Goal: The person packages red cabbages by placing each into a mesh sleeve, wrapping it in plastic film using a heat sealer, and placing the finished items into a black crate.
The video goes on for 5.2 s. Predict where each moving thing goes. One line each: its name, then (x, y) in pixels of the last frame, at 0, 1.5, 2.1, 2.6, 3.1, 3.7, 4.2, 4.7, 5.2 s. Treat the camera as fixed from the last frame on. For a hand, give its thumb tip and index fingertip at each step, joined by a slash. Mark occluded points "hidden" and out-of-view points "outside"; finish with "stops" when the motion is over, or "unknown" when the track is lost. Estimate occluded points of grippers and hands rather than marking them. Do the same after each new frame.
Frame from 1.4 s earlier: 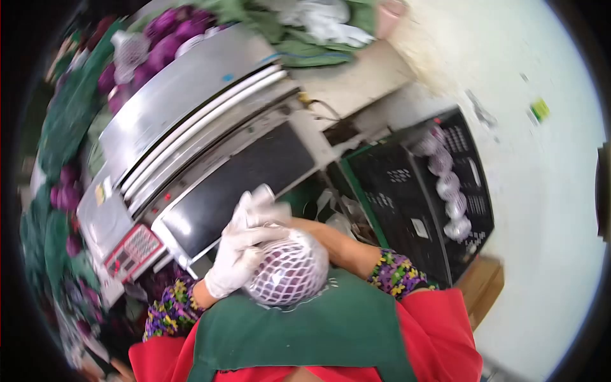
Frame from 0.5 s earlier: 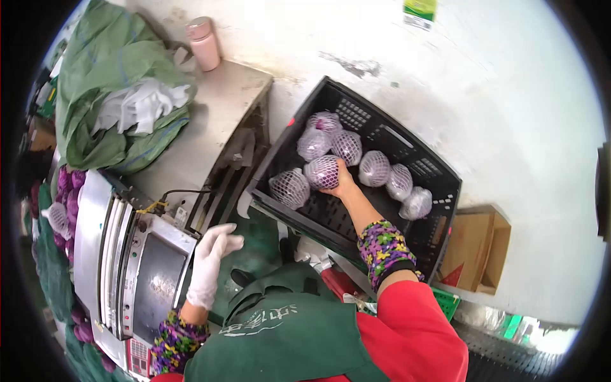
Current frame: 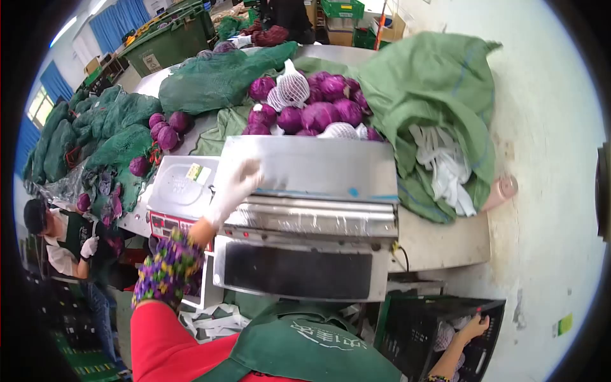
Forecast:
red cabbage in white mesh: (292, 89) (292, 89) (292, 89) (303, 161) (301, 272) (312, 298) (330, 328) (279, 349) (318, 353)
clear plastic film sheet: hidden (295, 220) (280, 200) (305, 175) (302, 268) (304, 303) (332, 325) (282, 340) (315, 348)
left hand: (264, 176)/(261, 161) (238, 186)/(246, 166) (209, 190)/(215, 185) (291, 162)/(298, 154) (290, 248)/(306, 280) (235, 275)/(243, 286) (324, 320)/(332, 307) (267, 315)/(283, 309) (316, 304)/(334, 318)
right hand: (478, 315)/(486, 315) (354, 185)/(355, 156) (375, 186)/(377, 190) (322, 194)/(322, 166) (327, 273)/(318, 284) (379, 292)/(370, 301) (334, 307)/(338, 304) (283, 305)/(282, 307) (317, 354)/(337, 332)

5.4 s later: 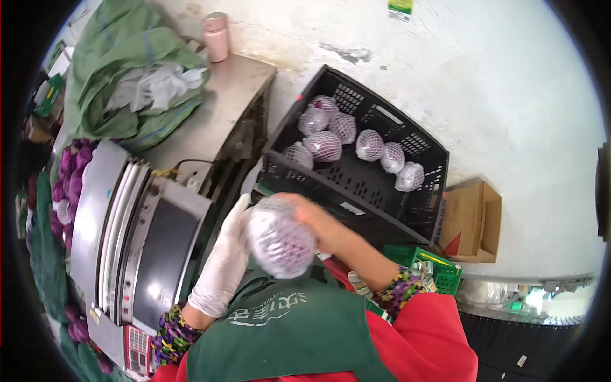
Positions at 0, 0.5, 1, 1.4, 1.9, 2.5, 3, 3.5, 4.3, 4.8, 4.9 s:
red cabbage in white mesh: (281, 239) (322, 177) hidden hidden hidden hidden hidden hidden hidden hidden hidden
red cabbage in white mesh: (86, 178) (86, 178) (86, 178) (86, 178) (89, 166) (60, 193) (83, 232) (81, 229) (88, 237) (148, 269) (146, 270)
clear plastic film sheet: (281, 239) (321, 178) hidden hidden hidden hidden hidden hidden hidden hidden hidden
clear plastic film sheet: hidden hidden hidden hidden hidden hidden (100, 257) (104, 254) (88, 245) (140, 277) (142, 273)
left hand: (221, 227)/(249, 206) (238, 204)/(249, 204) (80, 232)/(76, 225) (79, 182)/(71, 169) (98, 174)/(89, 158) (38, 207)/(45, 197) (68, 245)/(66, 239) (102, 284)/(98, 276) (68, 245)/(89, 240) (138, 275)/(155, 263) (146, 295)/(148, 284)
right hand: (296, 212)/(274, 200) (333, 164)/(332, 173) (307, 120)/(311, 110) (168, 111)/(165, 106) (81, 153)/(82, 156) (55, 175)/(57, 175) (71, 216)/(71, 206) (121, 203)/(116, 204) (106, 231)/(106, 222) (152, 266)/(162, 263) (157, 260)/(167, 259)

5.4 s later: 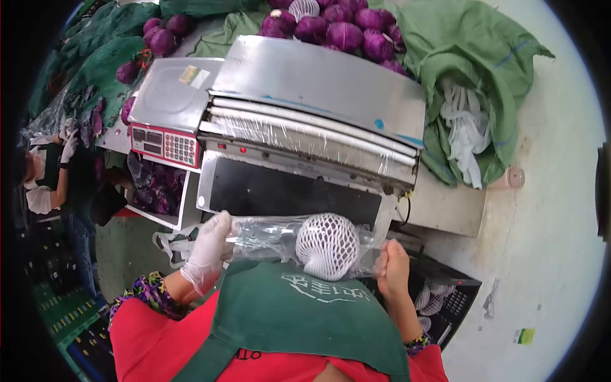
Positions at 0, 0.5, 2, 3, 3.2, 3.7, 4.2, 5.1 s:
red cabbage in white mesh: (327, 245) (333, 269) (407, 322) hidden hidden hidden hidden hidden
large red cabbage: (344, 36) (344, 36) hidden (348, 36) (347, 38) (326, 53) (337, 62) (327, 61)
clear plastic film sheet: (307, 245) (333, 269) (407, 322) hidden hidden hidden hidden hidden
left hand: (228, 212)/(236, 228) (322, 250)/(332, 253) (383, 295)/(378, 292) (360, 49)/(361, 23) (364, 41)/(357, 23) (327, 78)/(351, 40) (326, 95)/(348, 65) (351, 153)/(352, 152)
right hand: (389, 241)/(381, 249) (340, 251)/(342, 246) (413, 326)/(418, 322) (472, 171)/(475, 163) (461, 127)/(461, 122) (461, 128)/(459, 121) (481, 136)/(482, 136) (380, 171)/(372, 167)

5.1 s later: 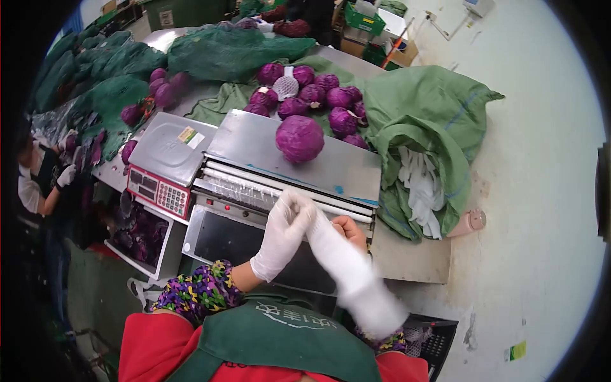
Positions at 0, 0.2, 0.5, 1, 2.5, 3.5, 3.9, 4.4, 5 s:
large red cabbage: (300, 138) (300, 138) (300, 138) (288, 177) (157, 151) (158, 147) (247, 134) (308, 155) (308, 155)
white foam mesh sleeve: (348, 267) (347, 233) (298, 130) (293, 184) (159, 156) (159, 151) (246, 140) (307, 159) (307, 159)
clear plastic film sheet: hidden hidden hidden hidden hidden hidden hidden (284, 205) (293, 197)
left hand: (310, 206)/(311, 206) (310, 240)/(313, 243) (266, 113)/(259, 111) (268, 134)/(288, 149) (134, 139)/(144, 132) (138, 134)/(143, 129) (237, 101)/(246, 105) (267, 151)/(273, 130) (232, 172)/(233, 179)
right hand: (334, 222)/(329, 221) (349, 201)/(346, 204) (331, 134)/(331, 142) (324, 149)/(320, 153) (167, 126)/(171, 123) (164, 130)/(176, 131) (259, 111)/(266, 116) (340, 174)/(348, 159) (359, 220)/(357, 220)

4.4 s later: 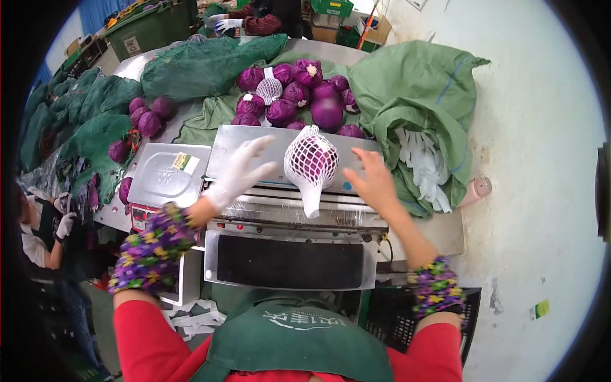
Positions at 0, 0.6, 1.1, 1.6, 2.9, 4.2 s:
large red cabbage: (311, 160) (311, 160) (314, 145) (305, 267) (328, 313) (419, 375)
white foam mesh sleeve: (311, 164) (311, 164) (314, 146) (305, 267) (328, 313) (418, 375)
clear plastic film sheet: (298, 216) (306, 207) (313, 155) (299, 255) (326, 312) (419, 375)
left hand: (270, 165)/(270, 142) (240, 195)/(242, 203) (307, 153)/(305, 127) (291, 238)/(314, 264) (317, 304)/(325, 302) (407, 331)/(403, 330)
right hand: (347, 173)/(352, 155) (375, 216)/(374, 217) (326, 165)/(330, 133) (328, 268)/(319, 263) (328, 294)/(329, 294) (419, 378)/(428, 369)

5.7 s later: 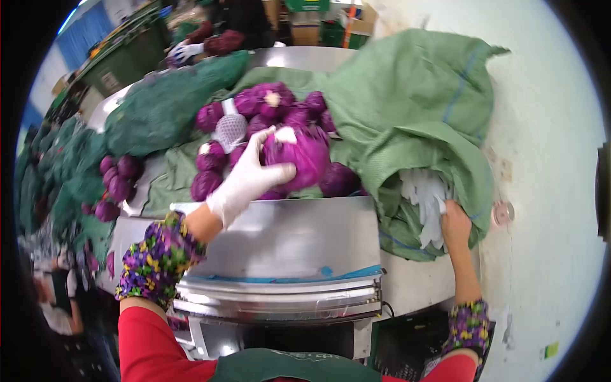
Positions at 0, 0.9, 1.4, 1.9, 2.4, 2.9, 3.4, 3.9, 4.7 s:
red cabbage with pale stem: (296, 157) (251, 235) (251, 235) (251, 235) (230, 365) (258, 368) (104, 265) (125, 261) (159, 259)
white foam mesh sleeve: hidden (279, 380) (303, 350) (262, 199) (239, 363) (258, 365) (104, 268) (125, 263) (161, 264)
left hand: (293, 172)/(279, 135) (291, 344)/(286, 342) (246, 319)/(258, 316) (230, 210)/(226, 206) (207, 318)/(234, 321) (186, 345)/(206, 322) (85, 252)/(93, 238) (85, 271)/(85, 264) (139, 247)/(149, 219)
right hand: (445, 214)/(445, 205) (296, 344)/(290, 326) (301, 321)/(302, 317) (295, 196)/(295, 201) outside/(266, 379) (284, 341)/(250, 339) (100, 233)/(104, 235) (117, 229)/(123, 212) (155, 242)/(182, 217)

